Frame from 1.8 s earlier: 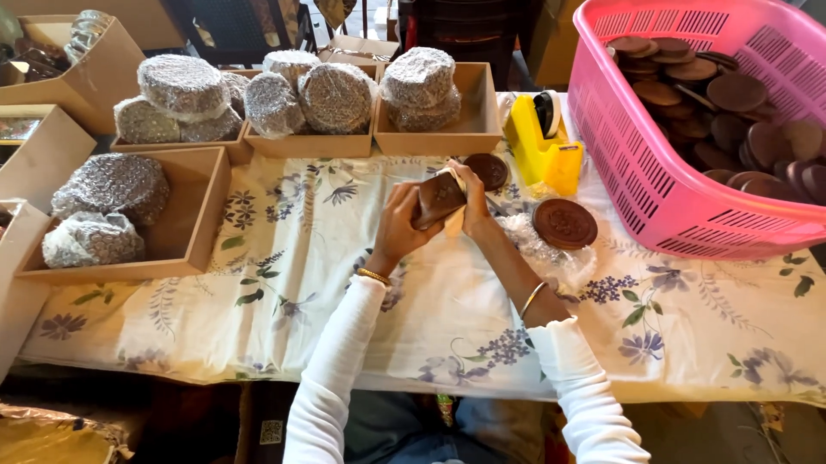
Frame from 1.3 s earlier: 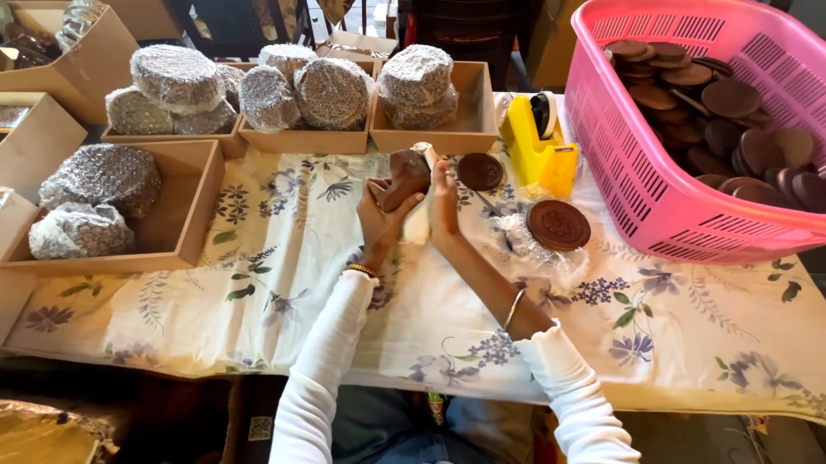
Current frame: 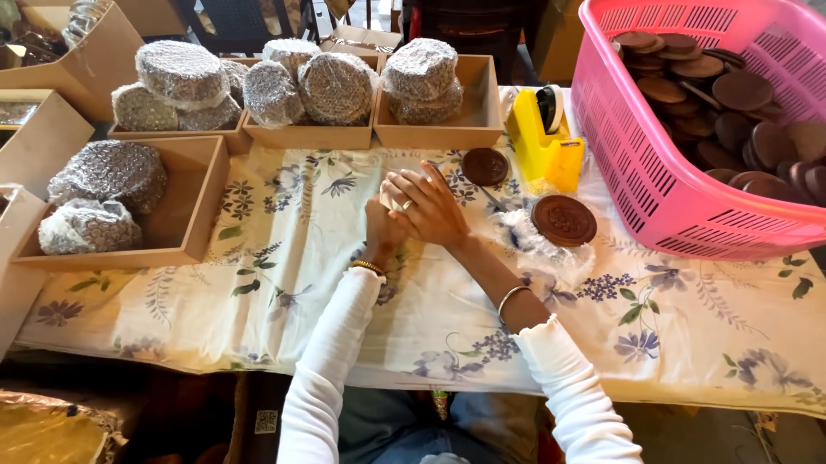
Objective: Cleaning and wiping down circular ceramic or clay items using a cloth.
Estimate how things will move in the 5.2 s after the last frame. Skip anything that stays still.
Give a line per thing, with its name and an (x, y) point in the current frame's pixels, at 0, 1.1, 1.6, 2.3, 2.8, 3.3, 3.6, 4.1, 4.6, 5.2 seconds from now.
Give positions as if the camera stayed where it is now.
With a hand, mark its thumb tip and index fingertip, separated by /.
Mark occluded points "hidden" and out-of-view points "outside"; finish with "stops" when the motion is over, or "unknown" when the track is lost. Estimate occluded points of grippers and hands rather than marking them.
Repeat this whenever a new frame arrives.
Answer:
brown clay holder cup: (394, 202) (417, 205) (408, 196) (416, 199) (427, 209) (441, 223) (437, 220) (412, 204) (433, 214) (426, 213)
cream wiping cloth: (398, 193) (431, 209) (413, 187) (426, 190) (440, 218) (459, 225) (464, 210) (419, 209) (449, 199) (442, 188)
left hand: (418, 201)/(406, 191) (430, 216)/(412, 197) (427, 204)/(408, 186) (428, 207)/(407, 185) (432, 213)/(419, 200) (438, 233)/(435, 215) (449, 239)/(436, 196) (431, 221)/(414, 190) (441, 224)/(425, 191) (437, 228)/(413, 193)
right hand: (390, 209)/(387, 182) (419, 176)/(426, 186) (418, 191)/(410, 171) (432, 175)/(421, 158) (437, 173)/(423, 171) (441, 172)/(436, 190) (459, 161)/(446, 194) (422, 178)/(425, 174) (441, 172)/(438, 189) (454, 165)/(444, 168)

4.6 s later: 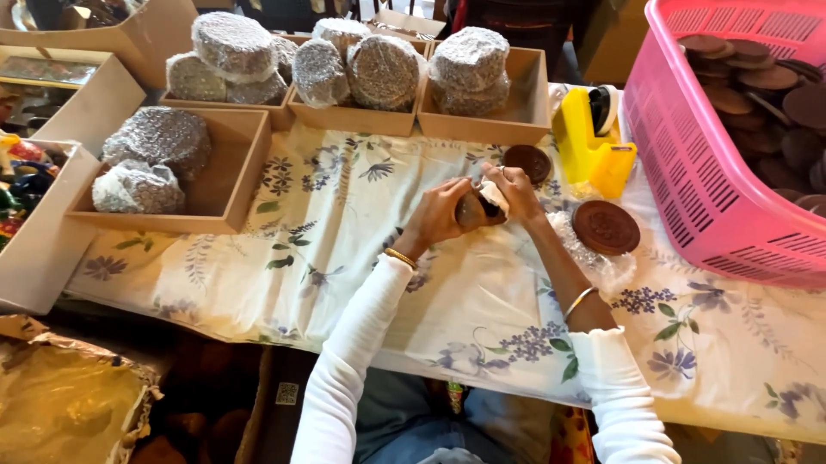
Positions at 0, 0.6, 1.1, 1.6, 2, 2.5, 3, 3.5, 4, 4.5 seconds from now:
brown clay holder cup: (478, 209) (471, 207) (451, 203) (459, 205) (467, 203) (459, 194) (462, 192) (438, 209) (471, 219) (458, 209)
cream wiping cloth: (493, 195) (488, 182) (453, 198) (471, 190) (486, 184) (479, 183) (485, 179) (418, 215) (461, 188) (454, 180)
left hand: (485, 219)/(472, 185) (481, 224)/(459, 186) (468, 211)/(460, 189) (475, 218)/(454, 188) (474, 220)/(451, 199) (468, 212)/(443, 197) (475, 214)/(453, 183) (469, 220)/(461, 190) (470, 226)/(466, 205) (470, 207)/(452, 180)
right hand: (487, 167)/(483, 184) (503, 160)/(492, 162) (450, 185)/(450, 177) (477, 167)/(472, 176) (498, 169)/(479, 179) (496, 179)/(476, 174) (499, 173)/(481, 171) (423, 203)/(427, 186) (475, 173)/(473, 176) (479, 174)/(476, 174)

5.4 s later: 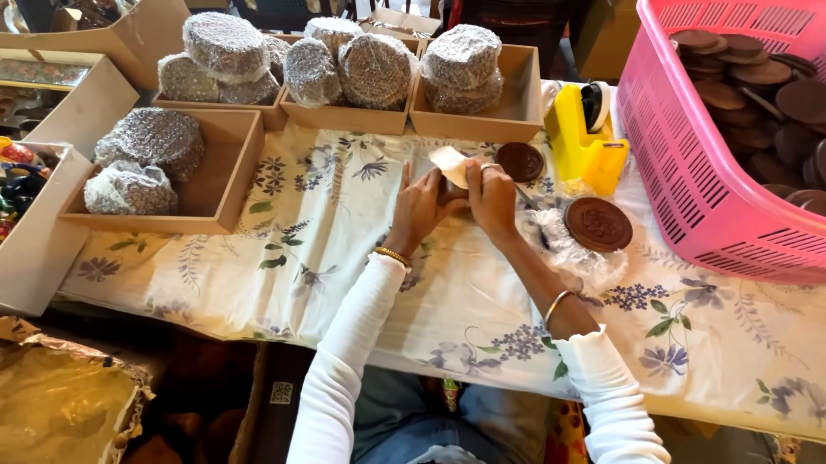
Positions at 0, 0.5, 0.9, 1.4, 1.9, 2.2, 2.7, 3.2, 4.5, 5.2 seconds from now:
brown clay holder cup: (453, 192) (443, 193) (464, 187) (443, 196) (447, 199) (466, 202) (450, 202) (463, 200) (467, 193) (417, 200)
cream wiping cloth: (452, 166) (440, 171) (479, 169) (446, 176) (445, 173) (464, 178) (461, 176) (472, 187) (478, 158) (408, 183)
left hand: (467, 201)/(442, 177) (453, 196)/(436, 168) (463, 209)/(447, 157) (451, 198)/(434, 170) (462, 205)/(439, 175) (460, 207)/(452, 182) (454, 195)/(447, 174) (466, 197)/(455, 183) (477, 211)/(456, 159) (428, 193)/(425, 175)
right hand: (471, 161)/(471, 170) (453, 177)/(458, 161) (491, 161)/(477, 169) (458, 178)/(462, 161) (458, 175)/(459, 165) (483, 169)/(471, 181) (453, 193)/(457, 172) (472, 172)/(484, 190) (498, 154)/(482, 150) (400, 201)/(399, 183)

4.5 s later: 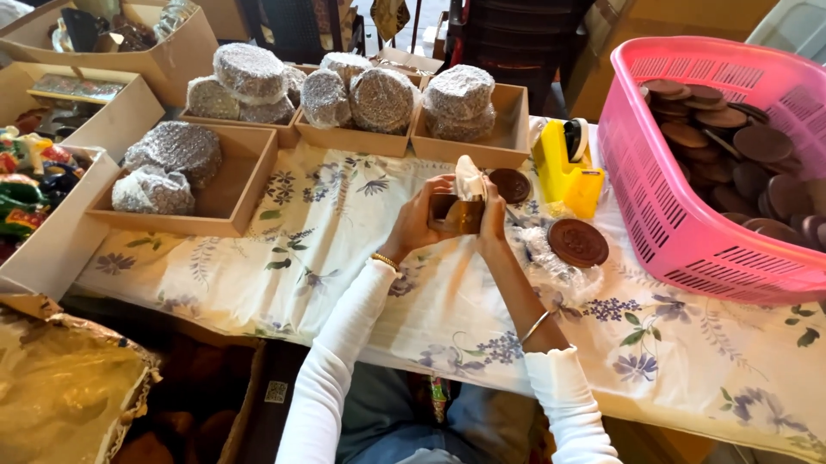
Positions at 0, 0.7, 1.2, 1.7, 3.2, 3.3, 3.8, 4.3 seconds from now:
brown clay holder cup: (457, 211) (411, 218) (427, 227) (425, 200) (424, 205) (424, 207) (430, 224) (454, 222)
cream wiping cloth: (470, 180) (401, 200) (431, 210) (439, 170) (431, 183) (431, 186) (420, 202) (459, 205)
left hand: (467, 229)/(448, 179) (421, 212)/(419, 195) (437, 236)/(427, 198) (439, 228)/(414, 203) (446, 219)/(424, 192) (443, 221)/(427, 193) (440, 228)/(434, 210) (460, 242)/(447, 205)
right hand: (490, 178)/(474, 173) (393, 217)/(392, 199) (423, 208)/(433, 207) (451, 175)/(444, 172) (442, 189)/(441, 170) (438, 193)/(445, 170) (423, 203)/(430, 192) (458, 187)/(457, 204)

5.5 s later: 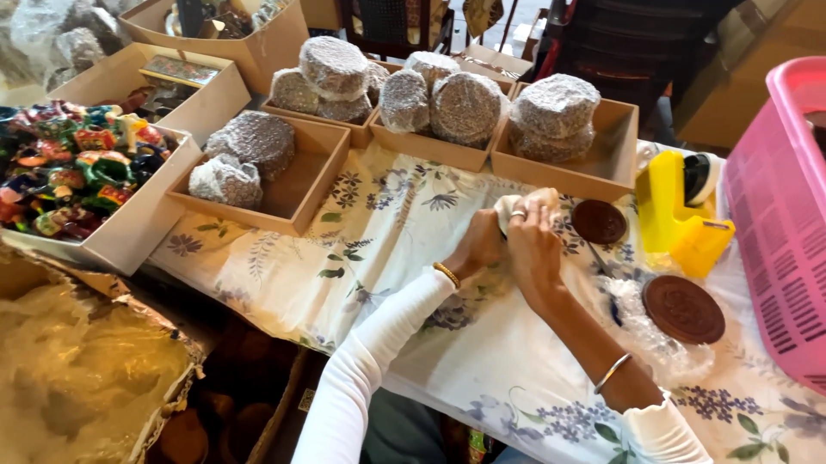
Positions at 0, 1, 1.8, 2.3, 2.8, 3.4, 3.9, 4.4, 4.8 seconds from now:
brown clay holder cup: (512, 226) (504, 230) (477, 230) (466, 209) stops
cream wiping cloth: (523, 208) (497, 200) (490, 211) (445, 236) (447, 227) (450, 239) (458, 241) (540, 187) (642, 150)
left hand: (521, 237)/(518, 220) (535, 261)/(519, 223) (484, 246)/(482, 232) (162, 255)/(135, 243) (111, 436)/(107, 419) outside (163, 399)/(157, 397) (154, 356)/(138, 357) (444, 254)/(442, 210)
right hand: (522, 222)/(524, 203) (504, 200)/(518, 195) (499, 203)/(514, 200) (451, 232)/(453, 221) (453, 247)/(451, 245) (461, 242)/(452, 241) (468, 242)/(468, 242) (518, 178)/(529, 174) (683, 134)/(656, 125)

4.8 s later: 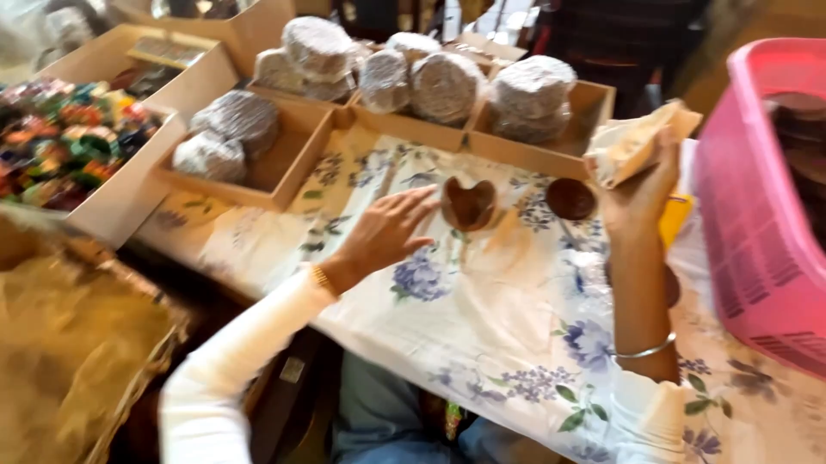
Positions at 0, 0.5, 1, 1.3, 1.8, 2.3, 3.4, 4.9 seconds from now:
brown clay holder cup: (469, 205) (489, 192) (498, 206) (500, 206) (497, 214) (489, 197) (485, 192) (485, 199)
cream wiping cloth: (635, 144) (568, 152) (520, 191) (527, 183) (523, 189) (510, 183) (491, 180) (506, 167)
left hand: (433, 244)/(432, 200) (490, 224)/(478, 139) (502, 226)/(505, 176) (507, 232)/(509, 172) (502, 227)/(502, 175) (501, 223)/(486, 170) (495, 225)/(479, 160) (491, 232)/(481, 164)
right hand: (676, 129)/(650, 119) (569, 161)/(612, 146) (520, 190)/(534, 169) (523, 190)/(546, 162) (521, 194)/(530, 181) (513, 195)/(525, 160) (504, 213)/(497, 191) (522, 171)/(527, 167)

